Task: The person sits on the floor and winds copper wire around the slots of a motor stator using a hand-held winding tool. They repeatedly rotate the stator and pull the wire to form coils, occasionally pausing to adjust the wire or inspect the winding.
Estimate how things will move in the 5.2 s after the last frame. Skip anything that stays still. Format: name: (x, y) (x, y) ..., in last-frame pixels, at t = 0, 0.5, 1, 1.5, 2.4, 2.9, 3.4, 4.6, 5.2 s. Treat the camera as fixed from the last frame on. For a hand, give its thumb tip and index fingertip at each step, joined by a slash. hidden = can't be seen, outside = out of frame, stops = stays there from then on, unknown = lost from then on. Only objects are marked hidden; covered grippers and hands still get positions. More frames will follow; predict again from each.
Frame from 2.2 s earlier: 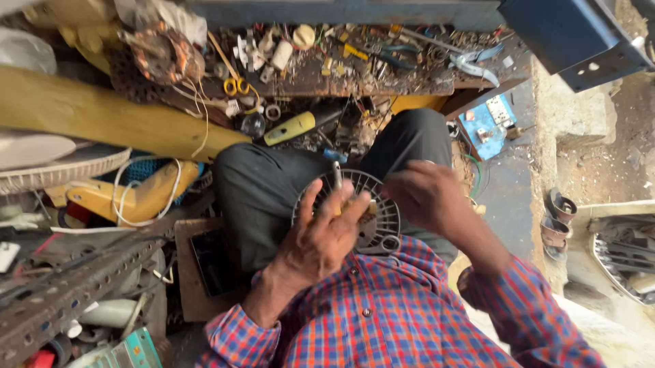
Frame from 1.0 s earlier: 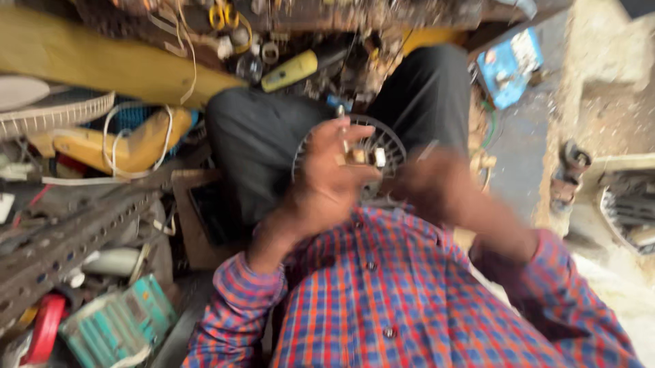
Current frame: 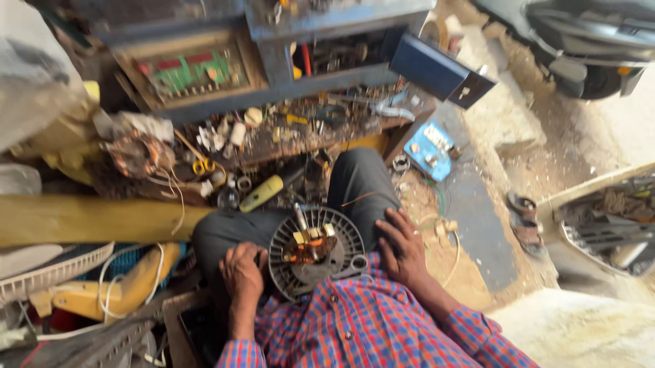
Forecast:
left hand: (271, 239)/(263, 240) (267, 238)/(261, 237) (260, 238)/(264, 230) stops
right hand: (375, 231)/(372, 211) (373, 233)/(370, 215) (368, 230)/(365, 211) (367, 226)/(363, 206) (367, 221)/(363, 202) stops

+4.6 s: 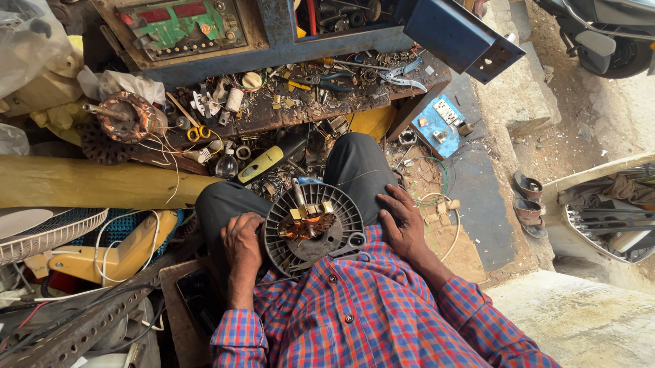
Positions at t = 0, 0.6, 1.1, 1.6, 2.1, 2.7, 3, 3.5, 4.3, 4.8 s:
thin copper wire: (364, 174) (364, 174) (364, 174) (320, 205) (330, 207) (341, 206) (310, 165) (311, 178) (318, 182) (325, 194)
motor stator on round black grille housing: (313, 229) (313, 229) (313, 229) (320, 230) (321, 228) (320, 227) (320, 229) (322, 223) (322, 226) (331, 227)
left hand: (260, 213)/(263, 210) (261, 211)/(264, 208) (248, 197)/(245, 186) (308, 223)/(303, 217) (320, 229)/(315, 225) (317, 225)/(316, 221) (317, 184)/(302, 181) (292, 201)/(294, 193) (293, 189)/(294, 189) (323, 236)/(320, 230)
right hand: (374, 204)/(372, 184) (372, 202)/(370, 181) (369, 199)/(369, 179) (326, 212)/(319, 206) (336, 200)/(334, 198) (343, 218)/(338, 212) (315, 159)/(318, 160) (322, 171)/(325, 167) (312, 152)/(314, 149) (335, 200)/(333, 194)

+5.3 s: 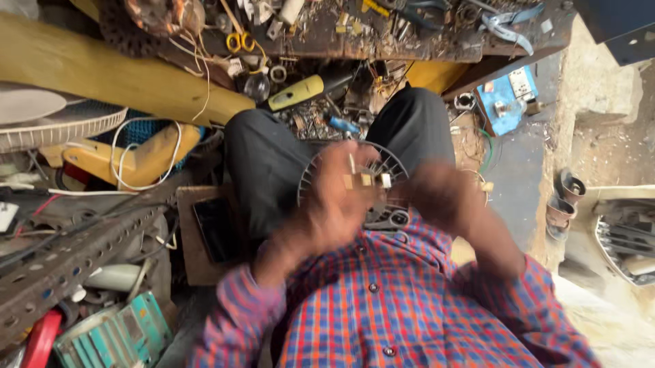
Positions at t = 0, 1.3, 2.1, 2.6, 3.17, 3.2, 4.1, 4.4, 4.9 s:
thin copper wire: (394, 190) (374, 156) (348, 116) (370, 124) (363, 143) (367, 135) (423, 181) (369, 130) (358, 157)
left hand: (370, 186)/(354, 143) (356, 203)/(356, 201) (365, 151)/(350, 144) (352, 151)/(351, 146) (353, 172)/(354, 166) (351, 155)/(350, 151) (358, 184)/(362, 180) (361, 148)/(355, 142) (354, 187)/(352, 178)
right hand: (390, 194)/(385, 190) (381, 161)/(384, 152) (373, 157)/(371, 146) (379, 129)/(382, 126) (377, 144)/(380, 137) (375, 136)/(379, 130) (394, 219)/(380, 211) (376, 137)/(381, 136) (379, 145)/(379, 139)

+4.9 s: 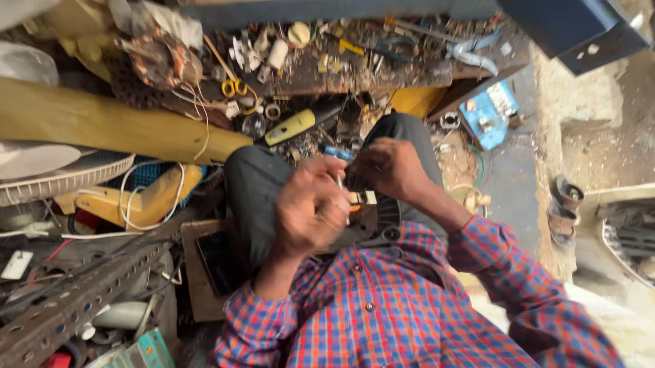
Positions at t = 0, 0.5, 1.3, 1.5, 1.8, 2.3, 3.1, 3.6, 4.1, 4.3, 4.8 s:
thin copper wire: (346, 176) (370, 223) (355, 226) (355, 243) (376, 181) (360, 243) (372, 182) (394, 207) (353, 234) (365, 181) (398, 202)
left hand: (342, 201)/(340, 193) (342, 222)/(355, 218) (338, 175)/(336, 169) (336, 195)/(340, 190) (349, 222)/(344, 222) (339, 169)/(342, 162) (347, 216)/(351, 210) (353, 214)/(349, 181) (335, 177)/(335, 175) (342, 223)/(339, 214) (349, 195)/(356, 198)
right hand: (364, 163)/(364, 158) (386, 236)/(377, 228) (378, 232)/(373, 230) (379, 279)/(370, 273) (383, 179)/(385, 174) (372, 251)/(366, 241) (378, 188)/(378, 183) (383, 217)/(374, 212) (370, 253)/(361, 243) (370, 191)/(372, 184) (374, 229)/(365, 226)

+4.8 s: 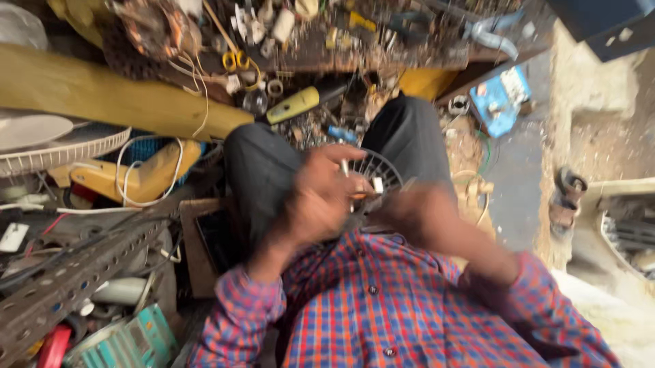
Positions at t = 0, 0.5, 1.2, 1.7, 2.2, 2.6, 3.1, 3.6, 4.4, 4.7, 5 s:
thin copper wire: (404, 186) (351, 198) (358, 215) (366, 191) (344, 147) (407, 191) (344, 197) (353, 137) (400, 189) (353, 140) (399, 184)
left hand: (355, 178)/(362, 182) (355, 172)/(356, 165) (344, 177)/(350, 175) (344, 210)/(347, 195) (335, 176)/(335, 172) (337, 186)/(343, 184) (358, 165)/(352, 157) (358, 151)/(344, 144) (350, 174)/(349, 165) (348, 171)/(346, 165) (345, 181)/(348, 177)
right hand: (378, 213)/(369, 210) (358, 210)/(359, 204) (373, 231)/(365, 224) (376, 192)/(372, 186) (342, 144)/(346, 137) (389, 225)/(374, 213) (363, 212)/(358, 205) (367, 147)/(365, 142) (386, 233)/(373, 224) (366, 138)/(365, 130) (380, 224)/(368, 215)

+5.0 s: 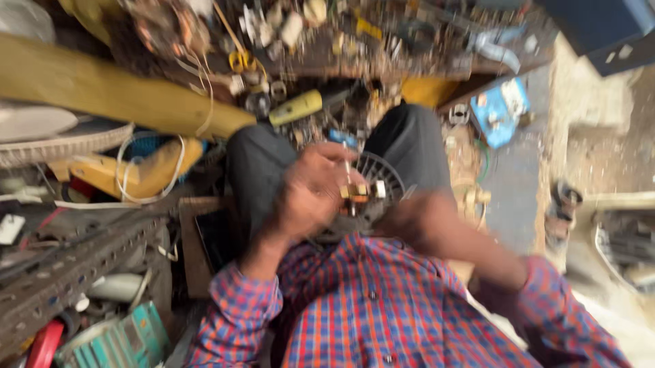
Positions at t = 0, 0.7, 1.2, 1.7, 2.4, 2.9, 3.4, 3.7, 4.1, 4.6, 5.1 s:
thin copper wire: (406, 193) (389, 174) (405, 197) (353, 212) (396, 200) (350, 190) (364, 137) (394, 204) (359, 161) (364, 136) (357, 157)
left hand: (352, 188)/(355, 183) (353, 206)/(358, 196) (362, 188)/(362, 185) (352, 164)/(353, 160) (358, 176)/(363, 174) (361, 168)/(358, 160) (360, 155)/(351, 150) (357, 195)/(363, 188) (360, 168)/(355, 157) (364, 159)/(352, 152) (346, 192)/(348, 183)
right hand: (386, 232)/(374, 223) (389, 185)/(385, 181) (390, 223)/(377, 217) (370, 216)/(373, 215) (383, 227)/(376, 223) (356, 199)/(369, 196) (370, 140)/(369, 138) (392, 212)/(379, 209) (375, 174)/(373, 168) (370, 148)/(373, 144) (373, 152)/(375, 147)

